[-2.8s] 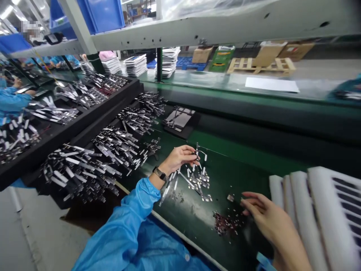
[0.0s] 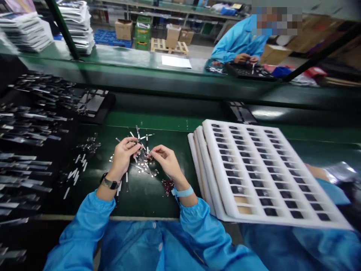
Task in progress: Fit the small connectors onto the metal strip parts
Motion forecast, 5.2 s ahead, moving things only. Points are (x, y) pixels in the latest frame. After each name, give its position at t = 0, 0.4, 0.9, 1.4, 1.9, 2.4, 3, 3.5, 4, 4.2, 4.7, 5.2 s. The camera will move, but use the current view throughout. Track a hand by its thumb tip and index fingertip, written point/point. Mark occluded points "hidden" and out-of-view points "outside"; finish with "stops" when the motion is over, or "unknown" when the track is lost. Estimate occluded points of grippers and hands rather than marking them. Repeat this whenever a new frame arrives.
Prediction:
black and silver flex strip: (145, 138) (144, 146) (148, 142) (141, 147) (123, 166) (149, 178) (130, 183) (130, 182) (133, 181) (133, 182) (132, 184) (130, 183)
left hand: (141, 145)/(137, 140) (145, 148)/(140, 150) (147, 150)/(141, 152) (146, 148)/(142, 148) (132, 146)/(127, 142) (147, 159)/(147, 157) (147, 161)/(149, 164) (146, 158)/(146, 161) (148, 155)/(146, 157) (148, 156)/(147, 157) (148, 159)/(149, 162) (147, 158)/(147, 162)
right hand: (150, 152)/(152, 154) (147, 154)/(149, 156) (148, 155)/(148, 157) (153, 152)/(154, 154) (156, 152)/(157, 154) (149, 159)/(151, 163) (145, 163)/(148, 165) (147, 160)/(146, 163) (145, 162)/(147, 166) (147, 160)/(149, 165) stops

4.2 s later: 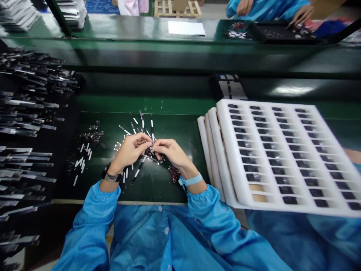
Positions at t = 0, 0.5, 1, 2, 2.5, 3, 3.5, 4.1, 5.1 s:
black and silver flex strip: (138, 170) (137, 172) (135, 171) (138, 170) (138, 169) (140, 170) (146, 162) (131, 152) (154, 135)
left hand: (153, 143)/(152, 144) (153, 146)/(154, 149) (152, 145)/(152, 149) (154, 144)/(152, 145) (154, 142)/(152, 144) (159, 147)/(154, 147) (142, 136)/(141, 133) (132, 129)/(130, 125) (141, 134)/(139, 130)
right hand: (152, 148)/(154, 153) (152, 147)/(154, 152) (153, 149)/(152, 152) (150, 149)/(152, 153) (149, 148)/(151, 152) (152, 152)/(154, 155) (181, 154)/(180, 155) (180, 174)/(182, 174) (178, 163)/(177, 159)

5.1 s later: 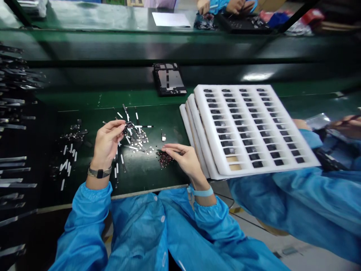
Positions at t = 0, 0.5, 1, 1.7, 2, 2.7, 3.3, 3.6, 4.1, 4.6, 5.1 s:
black and silver flex strip: (139, 126) (148, 134) (145, 126) (148, 128) (148, 127) (143, 130) (129, 86) outside hidden hidden hidden
left hand: (125, 127)/(123, 123) (141, 133)/(139, 131) (142, 133)/(140, 129) (145, 134)/(144, 132) (145, 135)/(145, 132) (145, 136)/(143, 134) (130, 87)/(126, 85) (131, 49)/(136, 43) (133, 85)/(134, 86) (135, 91)/(134, 94) (120, 84)/(122, 85)
right hand: (165, 150)/(164, 147) (150, 148)/(151, 148) (143, 141)/(144, 143) (145, 143)/(147, 144) (145, 142)/(147, 144) (144, 143)/(146, 144) (154, 137)/(153, 137) (172, 143)/(168, 144) (173, 142)/(168, 145) (174, 146)/(170, 146) (167, 159)/(166, 152)

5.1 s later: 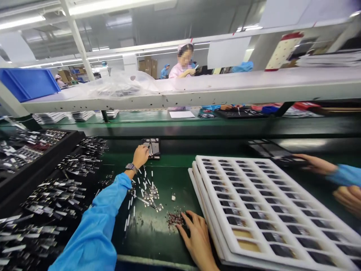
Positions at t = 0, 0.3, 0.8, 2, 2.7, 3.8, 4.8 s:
black and silver flex strip: hidden hidden hidden hidden (136, 179) (143, 204) (145, 203)
left hand: (148, 151)/(150, 152) (138, 154)/(140, 156) (137, 174)/(136, 173) unknown
right hand: (181, 224)/(181, 216) (182, 218)/(178, 218) (189, 215)/(185, 216) (181, 202)/(181, 204) (177, 200)/(176, 202) (158, 185)/(158, 183) (156, 189)/(158, 192)

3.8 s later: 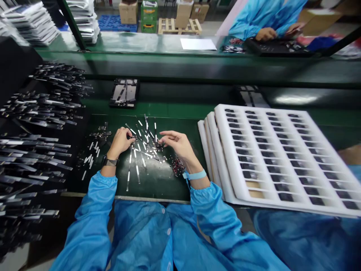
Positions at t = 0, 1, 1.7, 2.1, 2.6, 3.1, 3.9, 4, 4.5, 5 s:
black and silver flex strip: (141, 156) (145, 157) (144, 151) (145, 112) (152, 129) (153, 130) (155, 130) (156, 130) (158, 132) (159, 132)
left hand: (134, 140)/(131, 138) (144, 141)/(145, 138) (137, 137)/(137, 134) (134, 131)/(129, 128) (150, 138)/(145, 136) (154, 140)/(148, 139) (155, 141)/(150, 139) stops
right hand: (161, 139)/(161, 136) (159, 143)/(160, 145) (168, 138)/(167, 138) (171, 134)/(170, 138) (157, 144)/(157, 145) (157, 143)/(156, 145) (156, 143)/(157, 146) stops

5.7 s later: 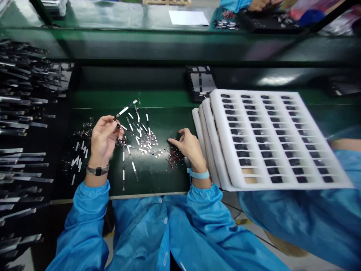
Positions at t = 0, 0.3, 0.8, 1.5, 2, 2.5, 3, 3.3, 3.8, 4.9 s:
black and silver flex strip: (126, 109) (124, 115) (133, 117) (138, 166) (143, 163) (138, 164) (138, 164) (142, 165) (141, 156) hidden
small square black and silver connector: hidden (173, 140) (174, 137) (155, 133) (147, 143) (146, 146) (145, 146) (147, 147) (147, 142) hidden
left hand: (118, 123)/(113, 120) (119, 124)/(115, 121) (124, 126)/(121, 123) (138, 145)/(139, 141) (146, 143)/(145, 141) (148, 144)/(146, 143) (147, 144)/(146, 143) (150, 145)/(147, 144) (149, 136)/(145, 136) (167, 90)/(164, 88)
right hand: (171, 139)/(177, 135) (174, 141)/(175, 138) (174, 140)/(173, 136) (156, 134)/(156, 135) (148, 145)/(148, 148) (147, 148)/(147, 150) (146, 147)/(147, 149) (147, 147)/(148, 148) (151, 143)/(149, 139) (202, 138)/(197, 137)

